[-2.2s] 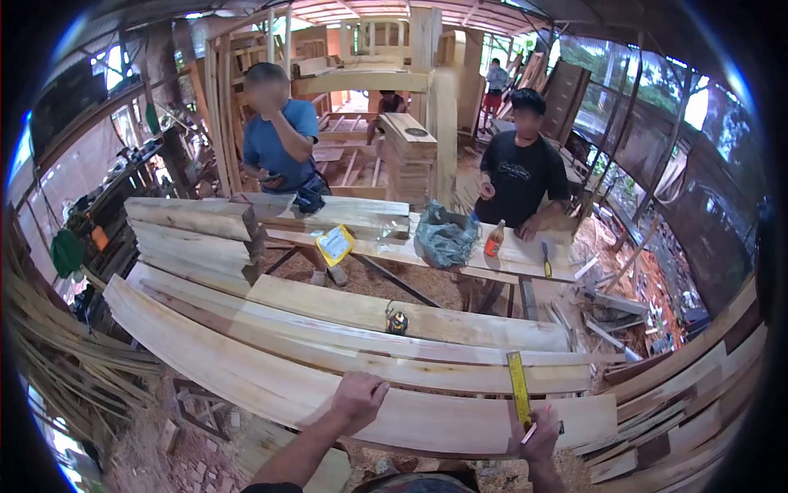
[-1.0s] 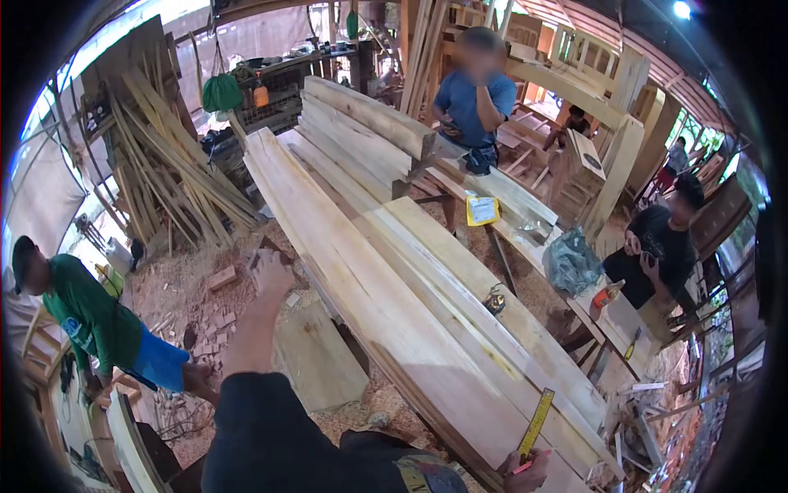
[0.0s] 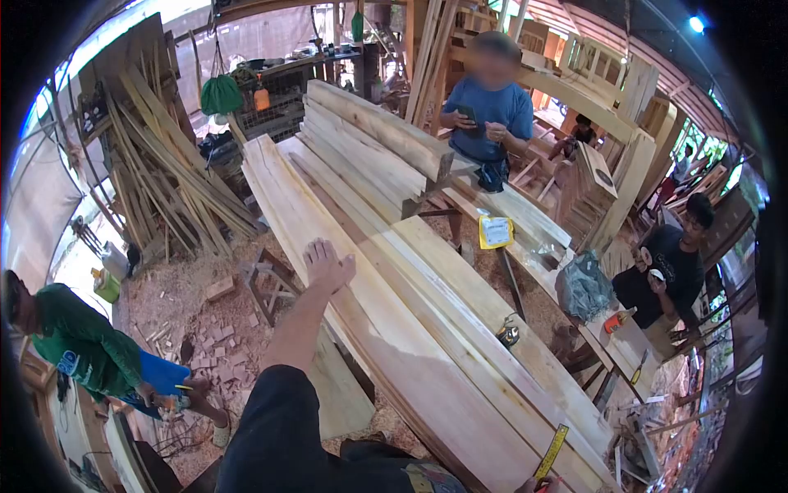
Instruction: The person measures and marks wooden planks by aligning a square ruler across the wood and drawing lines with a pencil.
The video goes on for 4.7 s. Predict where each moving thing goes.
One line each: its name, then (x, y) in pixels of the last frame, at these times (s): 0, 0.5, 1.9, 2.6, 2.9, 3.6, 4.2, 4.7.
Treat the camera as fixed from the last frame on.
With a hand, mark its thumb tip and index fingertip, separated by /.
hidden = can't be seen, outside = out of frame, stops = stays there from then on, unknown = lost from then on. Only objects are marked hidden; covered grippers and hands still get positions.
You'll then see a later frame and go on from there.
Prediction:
left hand: (349, 258)/(323, 240) (414, 330)/(398, 298) (477, 404)/(474, 387) stops

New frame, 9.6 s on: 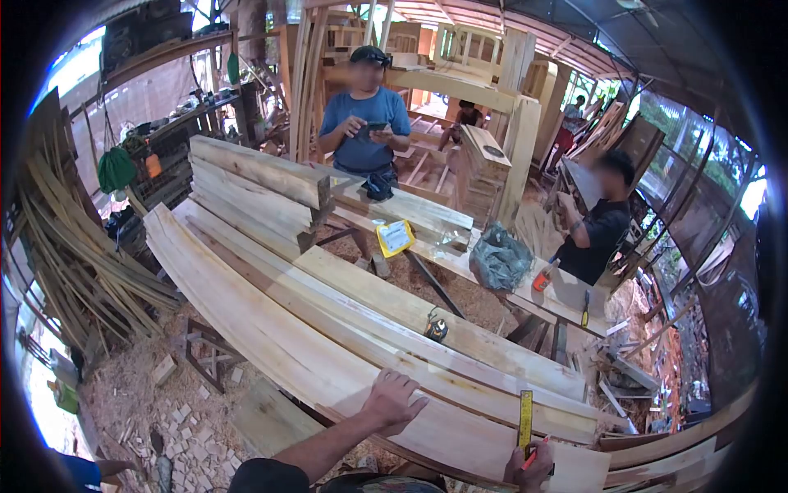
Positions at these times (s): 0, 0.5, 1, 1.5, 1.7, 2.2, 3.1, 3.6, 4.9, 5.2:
yellow try square with black handle: (524, 426) (464, 440) (457, 445) stops
red pencil: (531, 458) (492, 459) (541, 458) (582, 458) (578, 463) (585, 433) (587, 435) (596, 433) stops
left hand: (426, 400)/(416, 388) (427, 404)/(424, 381) (390, 399)/(386, 367) (312, 338)/(304, 312) (316, 338)/(307, 318) (307, 297)/(310, 305) (299, 273)/(300, 308) (298, 277)/(298, 302) (309, 297)/(305, 308) (308, 297)/(305, 308)
right hand: (520, 448)/(528, 446) (475, 468)/(485, 455) (532, 445)/(540, 437) (579, 452)/(586, 442) (577, 452)/(582, 444) (587, 426)/(581, 429) (591, 425)/(583, 438) (582, 428)/(581, 437) (580, 430)/(575, 437) (579, 430)/(575, 435)

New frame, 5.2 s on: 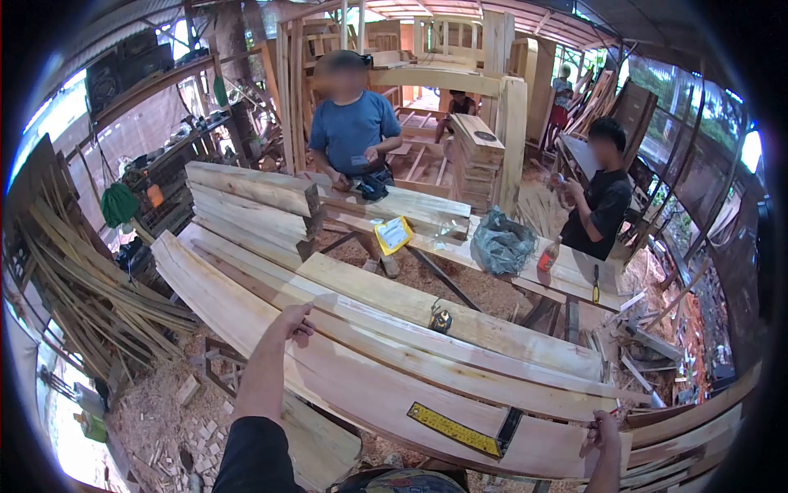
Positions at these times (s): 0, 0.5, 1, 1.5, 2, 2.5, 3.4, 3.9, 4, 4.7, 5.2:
red pencil: (613, 413) (614, 413) hidden hidden hidden hidden hidden hidden hidden (586, 476) (586, 478)
left hand: (310, 302)/(309, 314) (311, 303)/(309, 314) (303, 304)/(305, 307) (260, 368)/(270, 373) (263, 367)/(278, 380) (253, 376)/(280, 379) (257, 382)/(281, 379) (268, 376)/(276, 376) (274, 374)/(272, 370) (391, 382)/(395, 370) (390, 381)/(393, 370)
right hand: (597, 411)/(593, 417) (597, 412)/(593, 417) (603, 412)/(596, 417) (601, 477)/(593, 477) (577, 475)/(560, 480) (574, 476)/(561, 477) (571, 476)/(559, 474) (569, 472)/(564, 473) (569, 471)/(564, 472) (572, 474)/(571, 478) (570, 475)/(569, 479)

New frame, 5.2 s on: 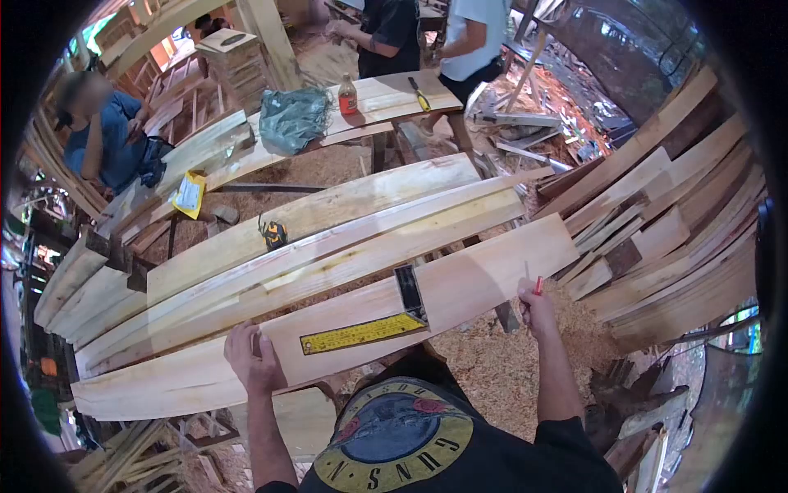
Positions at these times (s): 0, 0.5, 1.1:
red pencil: (538, 285) (531, 289) (414, 291)
left hand: (263, 340)/(255, 330) (299, 314)/(294, 304) (284, 275)/(273, 260)
right hand: (519, 291)/(521, 295) (518, 292)/(523, 292) (405, 299)/(425, 289)

